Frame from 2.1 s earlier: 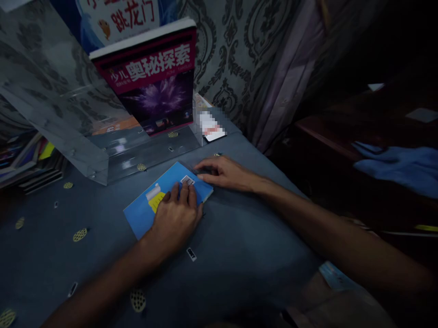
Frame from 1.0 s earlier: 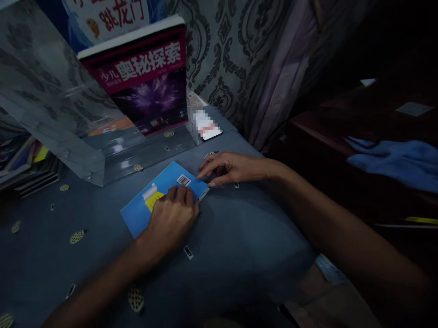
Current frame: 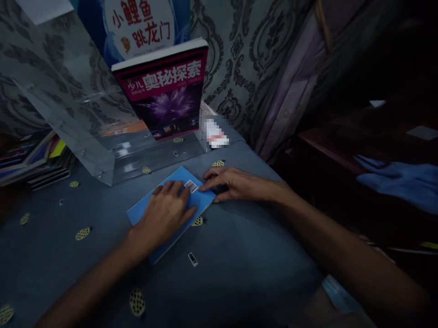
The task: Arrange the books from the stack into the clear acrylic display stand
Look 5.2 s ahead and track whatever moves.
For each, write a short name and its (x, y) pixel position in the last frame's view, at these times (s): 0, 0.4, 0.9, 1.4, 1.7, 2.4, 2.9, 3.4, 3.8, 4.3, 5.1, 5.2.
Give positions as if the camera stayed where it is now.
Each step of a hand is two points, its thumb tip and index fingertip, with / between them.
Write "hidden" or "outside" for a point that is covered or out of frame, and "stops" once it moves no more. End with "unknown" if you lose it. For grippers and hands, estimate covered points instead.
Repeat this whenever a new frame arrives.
blue paperback with a yellow heart on the cover: (171, 209) (173, 210) (177, 199) (176, 198) (176, 197) stops
left hand: (194, 205)/(188, 194) (181, 196)/(170, 184) (171, 183)/(160, 182) (193, 225)/(184, 197) (198, 232)/(198, 201) (196, 220)/(193, 204) (192, 219)/(193, 207) (195, 220)/(194, 206) (200, 220)/(193, 208) (164, 184)/(163, 183) (177, 175)/(186, 165) (179, 180)/(187, 170)
right hand: (213, 203)/(197, 194) (204, 184)/(194, 180) (189, 165)/(181, 164) (192, 168)/(182, 165) (192, 168)/(180, 164) (196, 184)/(180, 182) (197, 203)/(186, 193) (202, 219)/(183, 190) (202, 222)/(182, 185) (203, 223)/(184, 184) (201, 224)/(184, 184) (201, 225)/(184, 178)

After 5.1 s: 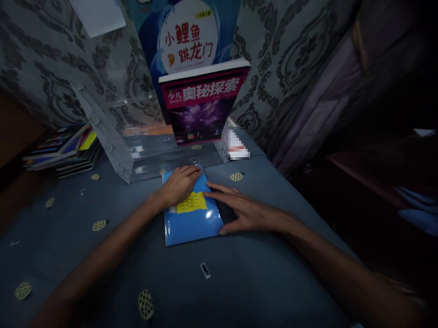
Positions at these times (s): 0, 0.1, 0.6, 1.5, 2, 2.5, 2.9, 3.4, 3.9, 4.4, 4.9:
blue paperback with a yellow heart on the cover: (190, 201) (189, 202) (189, 200) (189, 202) (192, 219) (202, 268) (205, 290) (203, 296) (192, 284) (193, 214) (185, 203)
left hand: (194, 182)/(203, 173) (196, 187)/(205, 178) (198, 234)/(218, 228) (185, 244)/(194, 215) (187, 279)/(198, 237) (191, 323)/(206, 297) outside outside/(197, 323) outside/(197, 273) (168, 225)/(182, 207) (151, 186)/(171, 185)
right hand: (217, 237)/(201, 193) (217, 237)/(202, 186) (217, 236)/(201, 189) (218, 238)/(201, 203) (226, 268)/(205, 221) outside/(222, 277) outside/(221, 312) outside/(227, 325) outside/(210, 288) (218, 217)/(199, 211) (199, 190)/(192, 184)

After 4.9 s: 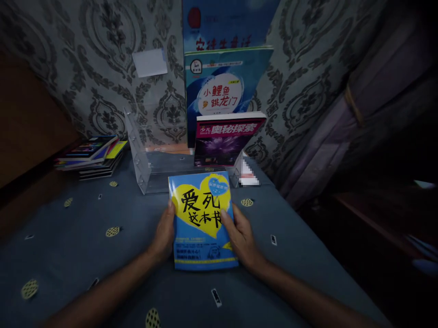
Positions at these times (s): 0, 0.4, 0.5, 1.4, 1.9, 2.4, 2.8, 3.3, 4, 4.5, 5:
blue paperback with a yellow heart on the cover: (203, 220) (202, 233) (202, 235) (185, 241) (177, 242) (178, 242) (179, 242) (177, 241) (179, 224) (180, 221) (183, 218)
left hand: (174, 200)/(187, 201) (180, 200)/(180, 194) (182, 200)/(184, 195) (184, 212)/(187, 208) (212, 238)/(206, 216) (207, 231)/(206, 219) (205, 226)/(205, 210) (208, 231)/(205, 219) (199, 209)/(195, 199) (192, 208)/(196, 199) (204, 269)/(208, 248)
right hand: (220, 209)/(209, 203) (214, 217)/(211, 214) (215, 219)/(212, 216) (214, 232)/(207, 231) (220, 201)/(214, 196) (225, 203)/(217, 196) (227, 202)/(219, 195) (219, 214)/(210, 209) (202, 206)/(192, 199) (200, 200)/(191, 195) (197, 206)/(192, 196)

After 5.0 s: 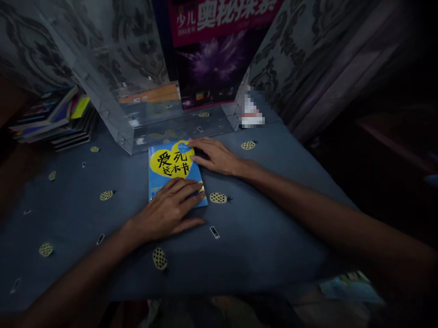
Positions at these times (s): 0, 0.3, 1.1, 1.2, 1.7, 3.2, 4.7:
left hand: (202, 214)/(205, 195) (199, 205)/(202, 195) (198, 205)/(203, 196) (198, 204)/(203, 196) (199, 203)/(203, 196) (194, 230)/(200, 207) (192, 152)/(196, 144)
right hand: (190, 157)/(184, 147) (192, 174)/(184, 157) (203, 199)/(189, 170) (203, 198)/(189, 169) (203, 200)/(189, 169) (204, 199)/(189, 171) (197, 185)/(187, 166)

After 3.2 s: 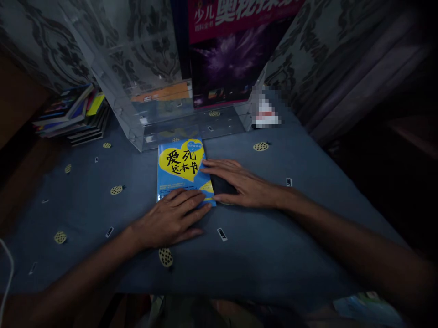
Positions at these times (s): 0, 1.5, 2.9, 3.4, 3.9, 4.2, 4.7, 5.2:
left hand: (201, 230)/(209, 207) (201, 151)/(206, 143) (175, 183)/(173, 147) (176, 181)/(171, 149) stops
right hand: (213, 199)/(198, 170) (206, 184)/(196, 165) unknown

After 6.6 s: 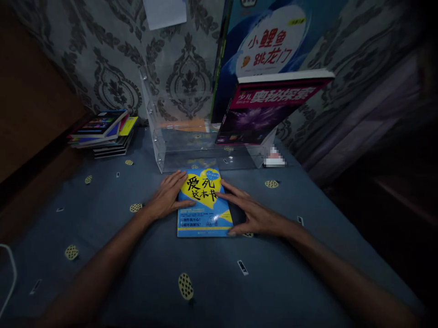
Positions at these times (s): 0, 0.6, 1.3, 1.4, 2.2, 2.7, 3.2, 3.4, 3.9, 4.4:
blue paperback with a yellow heart on the cover: (203, 200) (203, 200) (201, 200) (202, 199) (202, 201) (205, 209) (213, 207) (221, 201) (243, 172) (240, 169)
left hand: (194, 203)/(190, 175) (193, 201)/(190, 175) (194, 203)/(189, 176) (195, 205)/(190, 177) (195, 194)/(186, 176) (190, 179)/(194, 179) (193, 171)/(198, 175) (199, 164)/(201, 166) (222, 142)/(220, 143) (222, 167)/(216, 158)
right hand: (228, 234)/(215, 192) (211, 199)/(209, 177) (209, 195)/(209, 174) (210, 198)/(209, 174) (209, 204)/(211, 183) (210, 204)/(211, 182) (227, 187)/(226, 173) (241, 175)/(227, 172) (280, 153)/(263, 151) (272, 154)/(263, 164)

